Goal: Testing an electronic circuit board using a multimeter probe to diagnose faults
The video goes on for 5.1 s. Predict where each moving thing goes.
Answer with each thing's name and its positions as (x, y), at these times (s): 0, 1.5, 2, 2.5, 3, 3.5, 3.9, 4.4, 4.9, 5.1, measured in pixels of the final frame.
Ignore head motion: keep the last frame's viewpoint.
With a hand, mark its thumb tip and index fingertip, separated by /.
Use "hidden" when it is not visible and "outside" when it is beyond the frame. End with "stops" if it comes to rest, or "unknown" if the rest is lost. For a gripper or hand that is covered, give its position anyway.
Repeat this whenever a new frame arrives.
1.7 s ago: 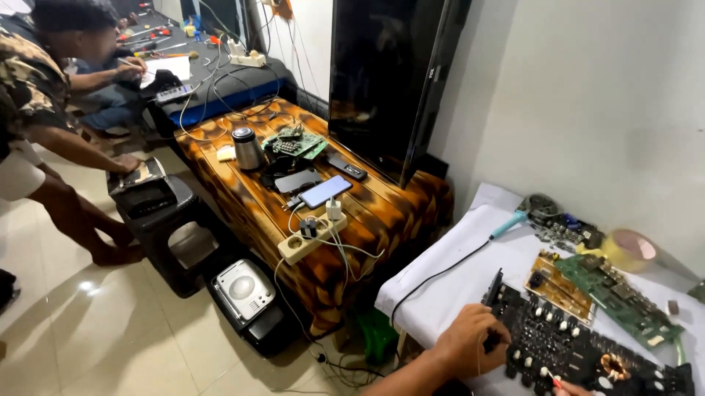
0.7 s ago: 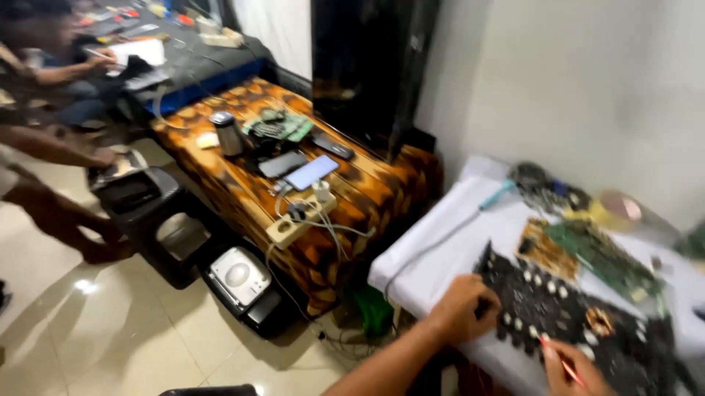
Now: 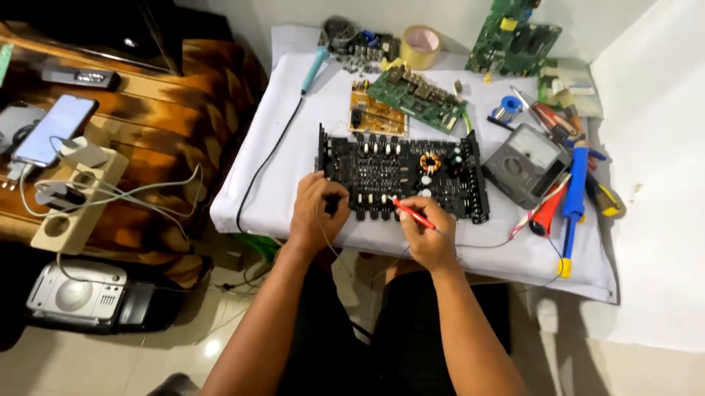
left hand: (345, 196)/(345, 196) (342, 194)/(341, 194) (342, 196)/(340, 196) (341, 200)/(339, 198) (342, 200)/(340, 199) (345, 199)/(344, 195) (348, 202)/(347, 188) (345, 220)/(356, 194) (347, 213)/(355, 195) (347, 207)/(353, 193)

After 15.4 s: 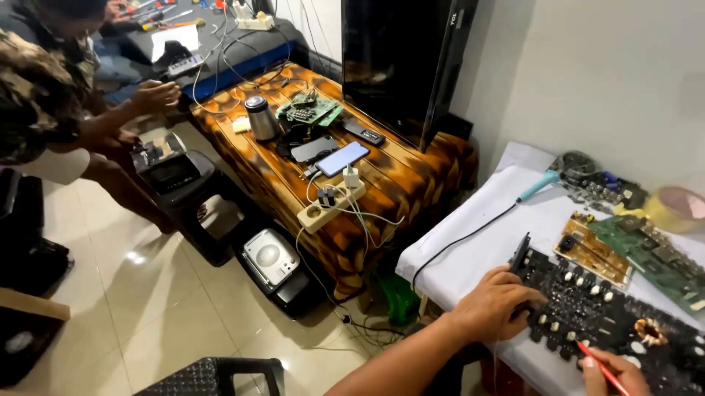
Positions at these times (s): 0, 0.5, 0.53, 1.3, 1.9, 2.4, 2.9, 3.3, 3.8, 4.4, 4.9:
red multimeter probe: (604, 370) (600, 366) (602, 369) (602, 367) (605, 372) (591, 349) (601, 364) (608, 372) stops
right hand: (589, 358)/(589, 349) (586, 357)/(584, 351) (586, 358)/(585, 351) (588, 357)/(587, 351) (590, 361)/(584, 353) (606, 339)/(602, 332) (589, 356)/(587, 349) (590, 360)/(589, 354) (589, 360)/(587, 350) (589, 359)/(589, 350) (594, 356)/(596, 349)

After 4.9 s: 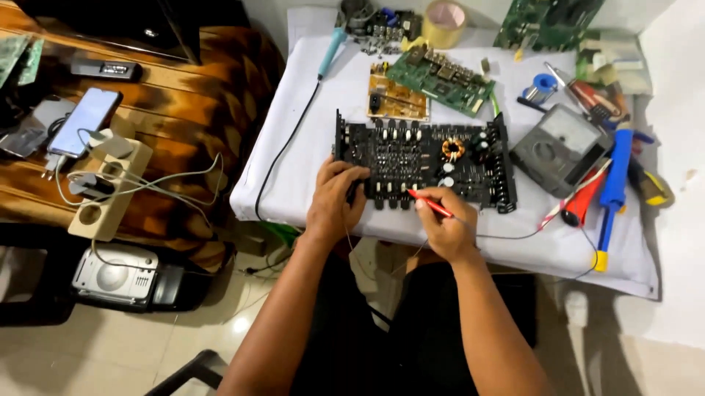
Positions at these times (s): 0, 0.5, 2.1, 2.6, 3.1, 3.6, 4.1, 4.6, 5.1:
red multimeter probe: (432, 204) (431, 203) (424, 188) (438, 199) (431, 207) (432, 208) (430, 206) (430, 203) (441, 198)
left hand: (363, 186)/(368, 172) (362, 184)/(367, 170) (361, 194)/(369, 181) (360, 195)/(367, 180) (361, 191)/(367, 179) (362, 190)/(367, 175) (362, 190)/(366, 173) (365, 185)/(368, 176) (369, 197)/(368, 193)
right hand: (421, 201)/(420, 194) (419, 200)/(418, 192) (440, 163)/(438, 154) (425, 198)/(423, 191) (420, 204)/(420, 197) (419, 205)/(418, 198) (419, 203)/(418, 196) (422, 203)/(416, 196) (427, 197)/(424, 190)

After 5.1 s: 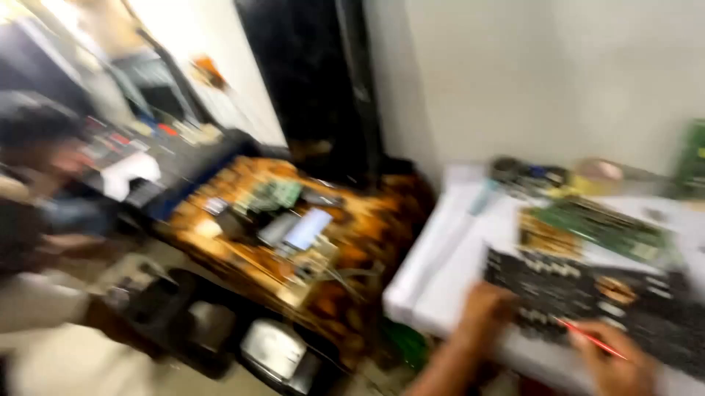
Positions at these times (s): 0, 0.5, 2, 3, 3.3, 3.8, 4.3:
left hand: (509, 319)/(509, 315) (513, 306)/(513, 297) (514, 308)/(515, 297) (519, 310)/(517, 297) (518, 314)/(520, 289) (520, 312)/(519, 296) (515, 309)/(512, 299)
right hand: (576, 335)/(573, 327) (578, 337)/(577, 329) (579, 333)/(577, 327) (582, 333)/(580, 327) (582, 332)/(580, 326) (582, 331)/(581, 325) (590, 332)/(589, 324)

